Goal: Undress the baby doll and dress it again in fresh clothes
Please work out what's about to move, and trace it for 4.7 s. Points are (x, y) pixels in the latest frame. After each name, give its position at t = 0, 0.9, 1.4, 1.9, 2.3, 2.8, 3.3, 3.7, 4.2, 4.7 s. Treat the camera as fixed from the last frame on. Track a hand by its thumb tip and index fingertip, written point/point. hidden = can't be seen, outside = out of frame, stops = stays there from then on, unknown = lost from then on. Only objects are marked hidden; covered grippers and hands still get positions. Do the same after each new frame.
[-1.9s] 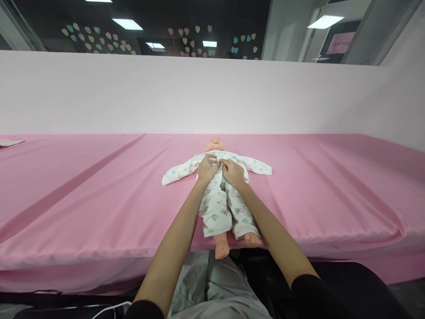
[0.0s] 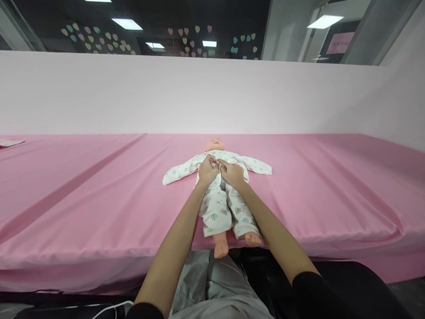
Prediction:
left hand: (217, 165)/(216, 163) (220, 172)/(221, 172) (221, 169)/(222, 169) (221, 168)/(221, 167) (222, 169)/(220, 165) (220, 170)/(219, 164) (219, 169)/(216, 168) (216, 166)/(215, 166) (201, 167)/(202, 168) (206, 166)/(202, 161)
right hand: (223, 166)/(219, 160) (230, 166)/(228, 167) (227, 168)/(229, 164) (227, 169)/(225, 166) (225, 171)/(225, 167) (225, 172)/(224, 169) (225, 169)/(225, 168) (226, 173)/(221, 168) (229, 164)/(233, 172) (220, 174)/(224, 181)

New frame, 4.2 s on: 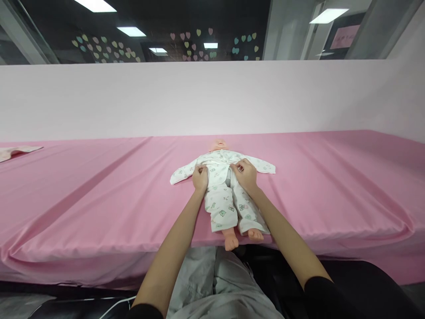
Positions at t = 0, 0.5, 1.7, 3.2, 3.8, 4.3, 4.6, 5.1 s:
left hand: (205, 168)/(206, 168) (210, 166)/(206, 162) (223, 151)/(223, 151) (221, 151)/(221, 152) (221, 157)/(222, 160) (223, 162)/(223, 162) stops
right hand: (233, 164)/(237, 171) (224, 174)/(228, 180) (228, 151)/(224, 150) (225, 152)/(224, 152) (226, 158)/(223, 157) (227, 162)/(225, 161) (227, 161)/(225, 161) (227, 167)/(225, 162)

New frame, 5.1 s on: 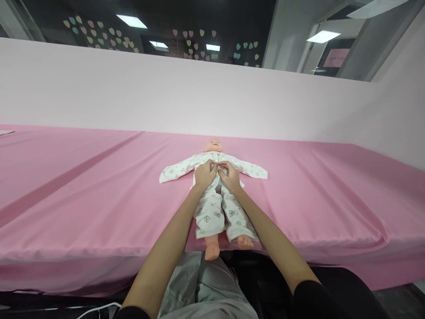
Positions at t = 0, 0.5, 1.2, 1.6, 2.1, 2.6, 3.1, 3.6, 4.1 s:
left hand: (217, 163)/(216, 166) (220, 171)/(221, 172) (217, 169)/(218, 171) (217, 168)/(217, 170) (217, 169)/(218, 171) (217, 169)/(218, 171) (217, 169)/(218, 171) (218, 166)/(217, 162) (176, 168)/(171, 164)
right hand: (220, 169)/(218, 164) (225, 172)/(224, 172) (222, 171)/(223, 171) (221, 170)/(222, 172) (222, 169)/(222, 170) stops

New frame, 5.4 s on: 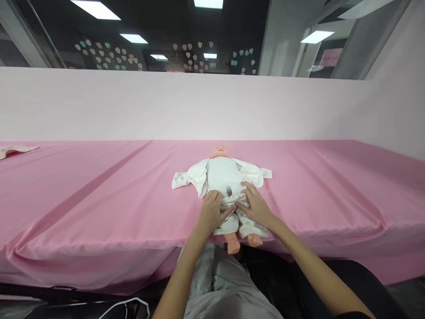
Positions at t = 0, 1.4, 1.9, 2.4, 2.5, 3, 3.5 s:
white patterned baby pants: (234, 212) (237, 217) (244, 289) (247, 289) (243, 286) (241, 239) (249, 259)
left hand: (234, 205)/(225, 202) (220, 223)/(228, 203) outside (213, 284)/(198, 298) (204, 271)/(188, 285) (197, 215)/(187, 208) (239, 279)/(235, 250)
right hand: (238, 202)/(241, 198) (252, 215)/(241, 203) unknown

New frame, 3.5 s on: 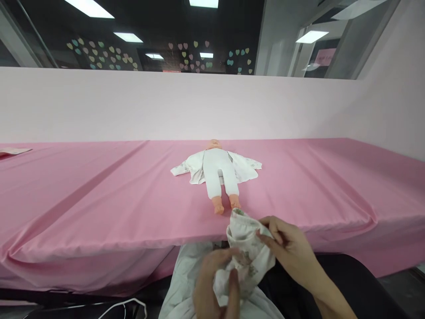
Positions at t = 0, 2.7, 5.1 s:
white patterned baby pants: (244, 253) (347, 275) hidden
left hand: (235, 273)/(231, 245) (251, 287)/(258, 278) (193, 169)/(192, 168)
right hand: (259, 230)/(284, 240) (257, 291)/(244, 288) (197, 163)/(197, 161)

